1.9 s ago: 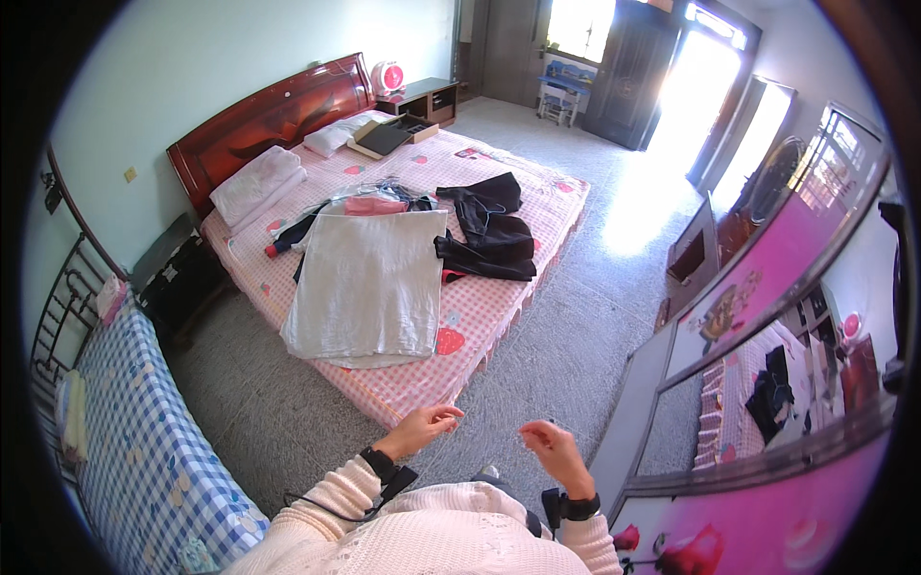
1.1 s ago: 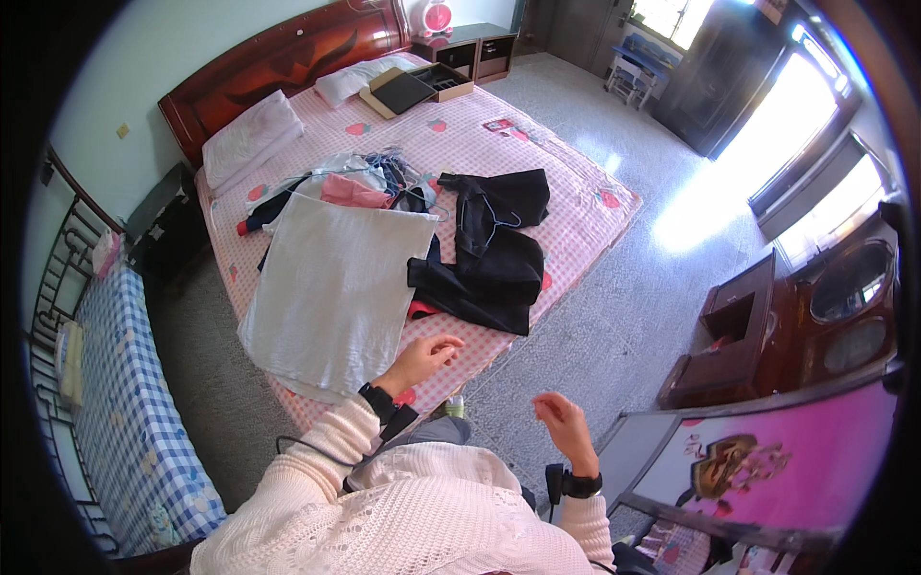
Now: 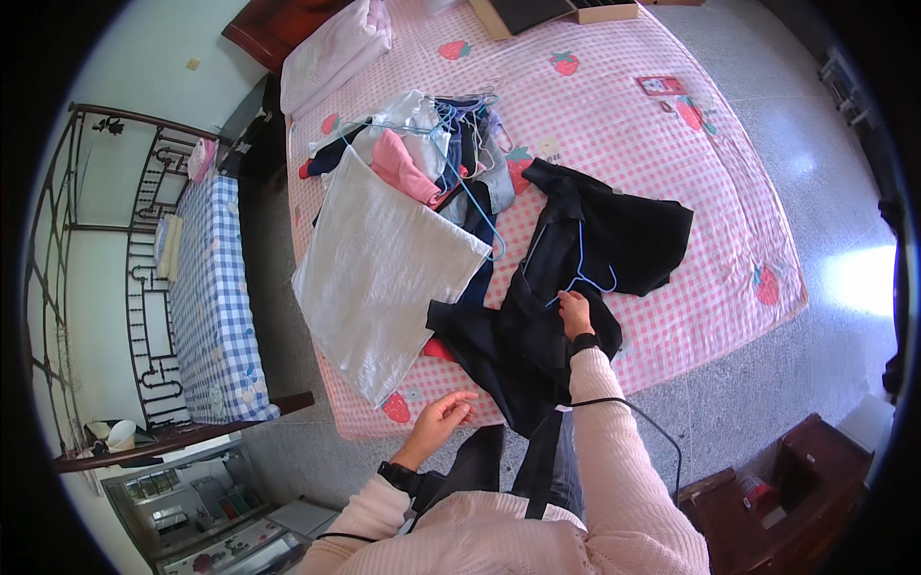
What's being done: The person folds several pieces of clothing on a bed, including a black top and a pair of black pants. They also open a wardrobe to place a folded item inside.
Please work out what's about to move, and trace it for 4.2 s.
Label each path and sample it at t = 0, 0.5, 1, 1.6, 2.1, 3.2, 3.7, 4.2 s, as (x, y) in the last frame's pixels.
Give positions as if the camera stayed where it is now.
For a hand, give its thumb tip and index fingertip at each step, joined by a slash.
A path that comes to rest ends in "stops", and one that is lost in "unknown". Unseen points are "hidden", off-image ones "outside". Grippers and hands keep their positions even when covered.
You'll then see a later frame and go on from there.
black pants: (554, 295) (555, 302) (468, 358) (479, 371) (518, 368) (480, 372) (219, 461) hidden
light blue wire hanger: (577, 270) (570, 231) (468, 405) (689, 270) (736, 267) stops
left hand: (465, 407)/(473, 396) (452, 382)/(452, 360) (413, 370)/(415, 341) (387, 380)/(397, 367) (447, 408)/(447, 383) (379, 423)/(378, 405) (204, 438)/(150, 386) unknown
right hand: (558, 288)/(563, 288) (566, 246)/(559, 246) (442, 465)/(443, 444) (654, 466)/(632, 428) (721, 304)/(723, 287) (555, 323)/(551, 307) unknown

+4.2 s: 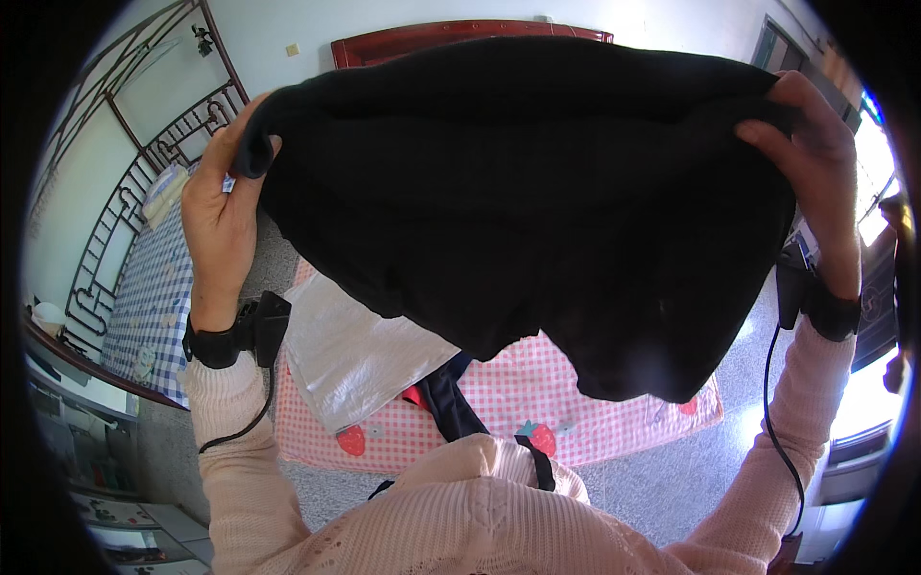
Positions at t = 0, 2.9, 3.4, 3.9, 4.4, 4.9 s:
black pants: (532, 208) (623, 238) (650, 257) (609, 298) (511, 405) (503, 401)
left hand: (265, 153)/(257, 111) (488, 390)/(497, 371) (466, 397)/(464, 388) (397, 386)/(396, 377) (336, 397)/(333, 399) (389, 404)/(381, 406)

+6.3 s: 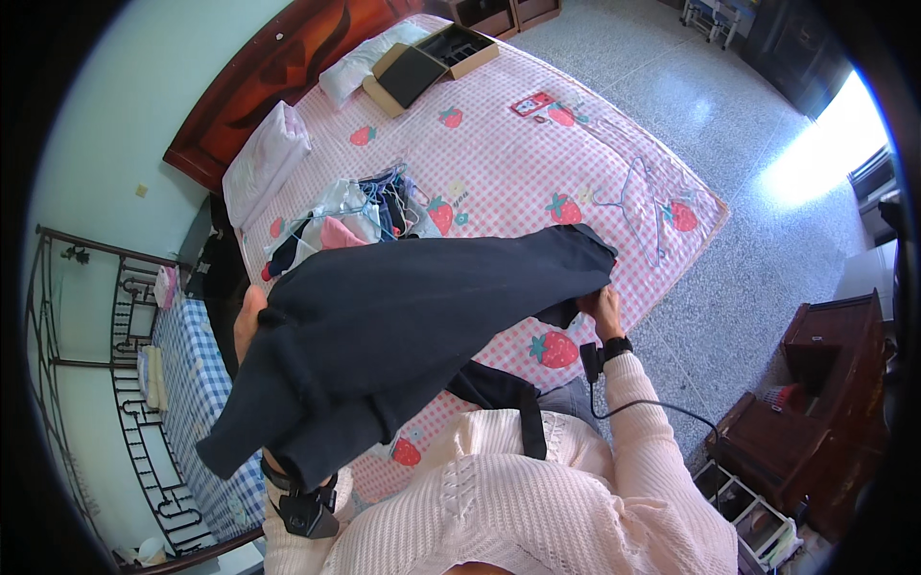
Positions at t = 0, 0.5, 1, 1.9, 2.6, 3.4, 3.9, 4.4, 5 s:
black pants: (410, 316) (431, 327) (452, 318) (453, 320) (480, 330) (457, 336) (448, 263) (509, 329) (514, 332)
left hand: (313, 346)/(249, 285) (315, 365)/(247, 296) (324, 383)/(283, 332) (282, 385)/(269, 356) (303, 419)/(300, 407) (265, 410)/(272, 387) (281, 359)/(273, 332) (379, 440)/(370, 424) (430, 389)/(432, 383)
right hand: (599, 279)/(590, 287) (598, 266)/(606, 256) (603, 272)/(607, 270) (613, 284)/(617, 280) (674, 219)/(658, 220) (676, 205)/(664, 209) (641, 155)/(628, 153) (623, 337)/(621, 335) (577, 295)/(574, 292)

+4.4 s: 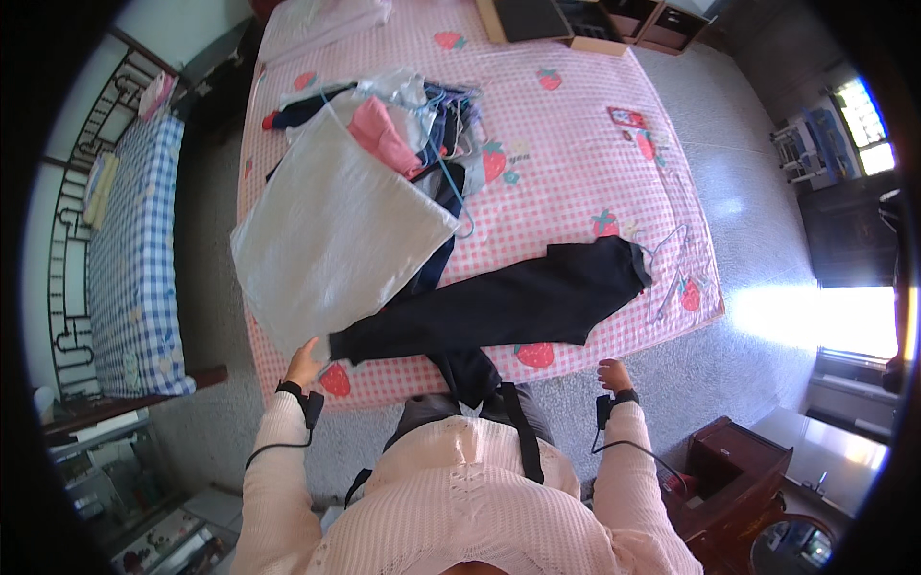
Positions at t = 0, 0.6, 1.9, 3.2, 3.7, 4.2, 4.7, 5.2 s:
black pants: (497, 305) (500, 310) (510, 316) (502, 322) (512, 321) (501, 323) (490, 323) (486, 322)
left hand: (319, 362)/(316, 339) (400, 333)/(404, 326) (440, 360)/(448, 349) (426, 332)/(421, 329) (401, 330)/(394, 325) (399, 329)/(393, 324) (384, 341)/(381, 329) (365, 343)/(357, 326)
right hand: (597, 369)/(595, 366) (581, 312)/(579, 307) (599, 280)/(583, 266) (570, 257)/(572, 255) (630, 249)/(629, 246) (591, 272)/(595, 252) (565, 273)/(565, 254) (442, 322)/(439, 301)

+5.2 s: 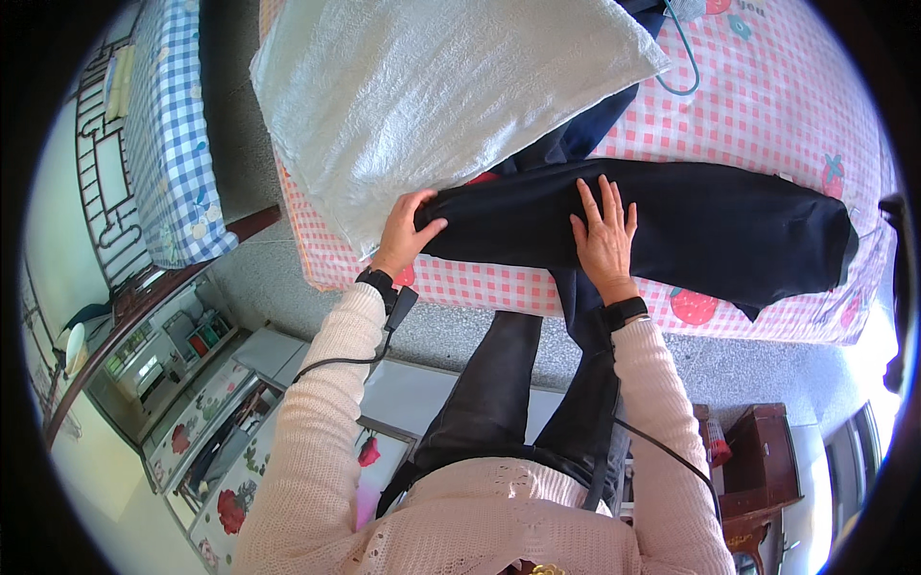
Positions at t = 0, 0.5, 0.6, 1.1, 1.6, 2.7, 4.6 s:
black pants: (640, 227) (647, 220) (649, 222) (726, 232) (721, 222) (722, 214) (733, 247)
left hand: (441, 223)/(431, 192) (433, 251)/(434, 222) (428, 260)/(433, 229) (654, 335)/(652, 290) (605, 208)/(607, 169) (554, 167)/(561, 153) (636, 201)/(671, 203)
right hand: (578, 215)/(582, 180) (562, 219)/(565, 185) (580, 235)/(586, 203) (573, 286)/(582, 260) (646, 241)/(635, 246) (595, 291)/(596, 277) (629, 232)/(663, 230)

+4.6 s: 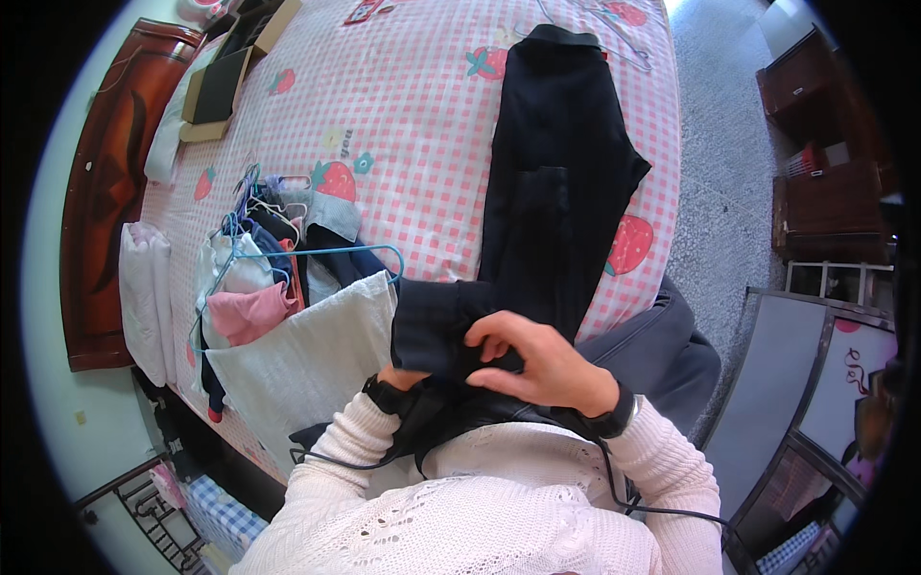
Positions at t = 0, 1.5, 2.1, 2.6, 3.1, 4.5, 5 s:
black pants: (547, 216) (560, 260) (543, 237) (453, 246) outside hidden hidden
left hand: (477, 334)/(483, 299) (448, 479)/(469, 468) (492, 469)/(515, 467) (381, 309)/(375, 249) unknown
right hand: (478, 366)/(483, 331) (575, 440)/(560, 430) (553, 228)/(571, 210) (740, 264)/(717, 169) unknown

